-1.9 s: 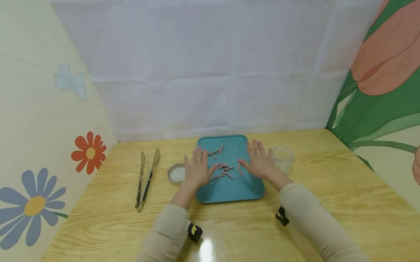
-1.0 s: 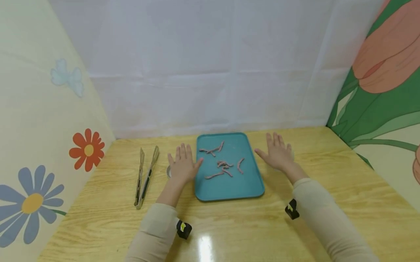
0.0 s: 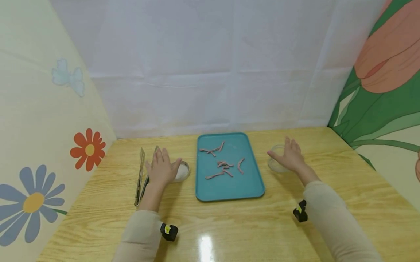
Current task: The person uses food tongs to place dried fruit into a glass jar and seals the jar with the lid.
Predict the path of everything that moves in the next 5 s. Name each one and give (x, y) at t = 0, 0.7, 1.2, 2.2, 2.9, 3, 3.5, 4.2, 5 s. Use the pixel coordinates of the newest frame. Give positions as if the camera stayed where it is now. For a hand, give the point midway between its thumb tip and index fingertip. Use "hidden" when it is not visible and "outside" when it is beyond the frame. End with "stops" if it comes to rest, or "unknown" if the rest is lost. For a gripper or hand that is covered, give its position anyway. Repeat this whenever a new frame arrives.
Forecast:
metal food tongs: (141, 177) (141, 177) (141, 177) (146, 172) (146, 171) (145, 171) (145, 169) (152, 160) (167, 155)
left hand: (165, 153) (148, 159) (141, 167) (133, 187) (133, 187) (133, 186) (131, 185) (137, 178) (146, 173)
right hand: (272, 144) (276, 149) (277, 150) (276, 154) stops

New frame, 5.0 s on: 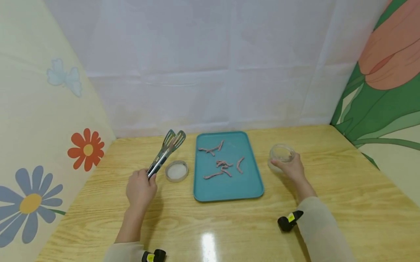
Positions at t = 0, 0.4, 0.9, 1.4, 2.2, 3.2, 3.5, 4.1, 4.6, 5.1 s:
metal food tongs: (163, 155) (172, 156) (177, 159) (179, 161) (190, 171) (190, 178) (188, 179) (189, 179) (187, 178) (185, 173)
pink dried fruit strip: (213, 175) (213, 175) (213, 175) (213, 175) (213, 175) (213, 175) (212, 174) (210, 173) (208, 170) (206, 161)
left hand: (143, 173) (150, 174) (156, 176) (157, 177) (164, 184) (166, 186) (167, 186) (166, 186) (166, 187) (164, 184)

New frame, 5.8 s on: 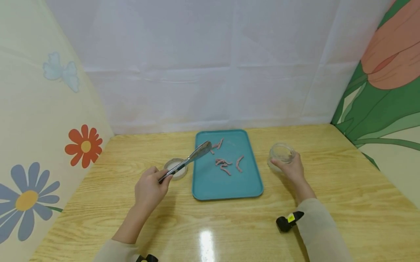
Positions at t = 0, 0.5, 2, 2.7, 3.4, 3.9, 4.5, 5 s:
metal food tongs: (184, 163) (191, 156) (232, 149) (251, 152) (258, 156) stops
pink dried fruit strip: (205, 148) (214, 141) (257, 133) (274, 139) (279, 144) (281, 147) (282, 146) hidden
left hand: (163, 175) (172, 168) (212, 159) (231, 160) (238, 162) (240, 165) (241, 164) (239, 161)

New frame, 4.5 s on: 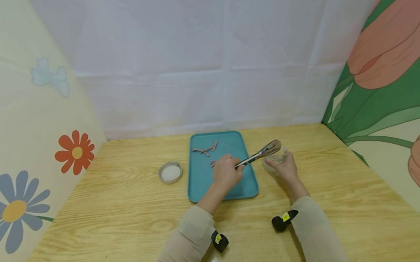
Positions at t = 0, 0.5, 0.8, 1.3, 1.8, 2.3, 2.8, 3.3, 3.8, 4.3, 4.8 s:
metal food tongs: (255, 156) (254, 155) (253, 153) (243, 147) (229, 144) (215, 148) (201, 156) (196, 162) (193, 167) (193, 170) (193, 171)
left hand: (236, 165) (234, 162) (233, 162) (223, 159) (208, 155) (195, 160) (180, 169) (174, 173) (171, 178) stops

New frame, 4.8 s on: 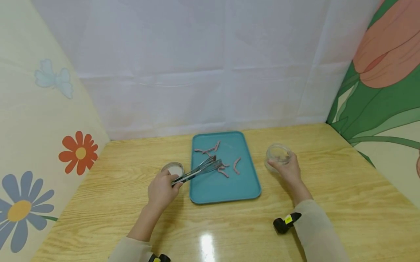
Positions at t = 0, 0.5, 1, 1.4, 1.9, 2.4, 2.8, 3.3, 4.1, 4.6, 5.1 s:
metal food tongs: (194, 172) (196, 172) (195, 172) (193, 171) (188, 167) (191, 159) (194, 150) (203, 144) (227, 142) (247, 144) (257, 154)
pink dried fruit strip: (217, 164) (217, 163) (214, 162) (210, 159) (204, 152) (208, 142) (211, 133) (222, 125) (249, 123) (269, 128) (278, 140)
left hand: (174, 182) (175, 182) (175, 183) (174, 182) (171, 179) (174, 172) (176, 164) (186, 158) (210, 154) (228, 157) (237, 163)

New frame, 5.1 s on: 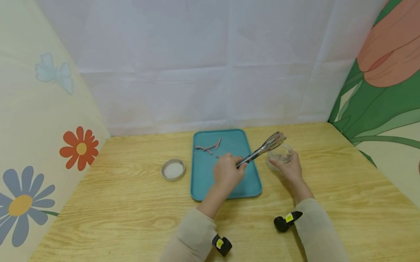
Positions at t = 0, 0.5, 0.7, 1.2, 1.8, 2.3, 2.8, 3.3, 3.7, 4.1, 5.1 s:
metal food tongs: (258, 152) (260, 157) (260, 158) (260, 158) (256, 155) (244, 150) (218, 142) (202, 144) (197, 145) (195, 148) (196, 153)
pink dried fruit strip: (280, 138) (278, 146) (279, 147) hidden hidden hidden hidden hidden hidden hidden hidden
left hand: (238, 161) (240, 168) (240, 168) (239, 169) (236, 166) (225, 163) (200, 157) (184, 156) (178, 159) (176, 160) (177, 164)

